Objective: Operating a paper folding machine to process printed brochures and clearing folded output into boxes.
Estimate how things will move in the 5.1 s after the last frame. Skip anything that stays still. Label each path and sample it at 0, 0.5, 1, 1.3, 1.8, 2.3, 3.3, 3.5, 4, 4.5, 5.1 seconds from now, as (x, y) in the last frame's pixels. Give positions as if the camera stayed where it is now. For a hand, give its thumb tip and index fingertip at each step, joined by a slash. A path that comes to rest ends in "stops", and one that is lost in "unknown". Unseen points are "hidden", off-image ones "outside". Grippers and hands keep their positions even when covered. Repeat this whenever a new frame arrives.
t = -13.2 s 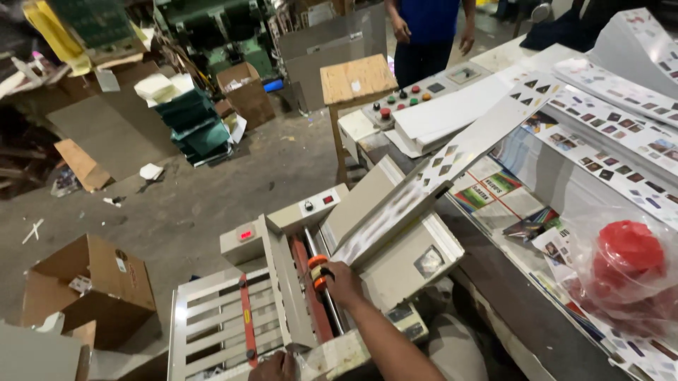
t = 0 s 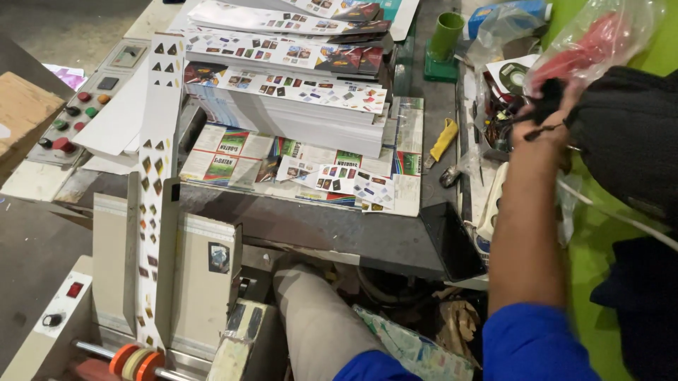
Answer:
small black cloth: (546, 104) (272, 254) (198, 338) (168, 340) (116, 345) (122, 352) (119, 337) (115, 339) (112, 341) (120, 341) (123, 349)
clear plastic bag with red contents: (585, 51) (571, 84) hidden hidden hidden hidden hidden hidden hidden hidden hidden
right hand: (583, 81)/(566, 84) (272, 238)/(268, 238) (184, 340)/(179, 332) (159, 330)/(142, 325) (114, 356)/(105, 347) (119, 359)/(111, 353) (121, 341)/(109, 337) (118, 342)/(106, 338) (115, 344)/(101, 342) (123, 347)/(109, 340) (122, 357)/(111, 348)

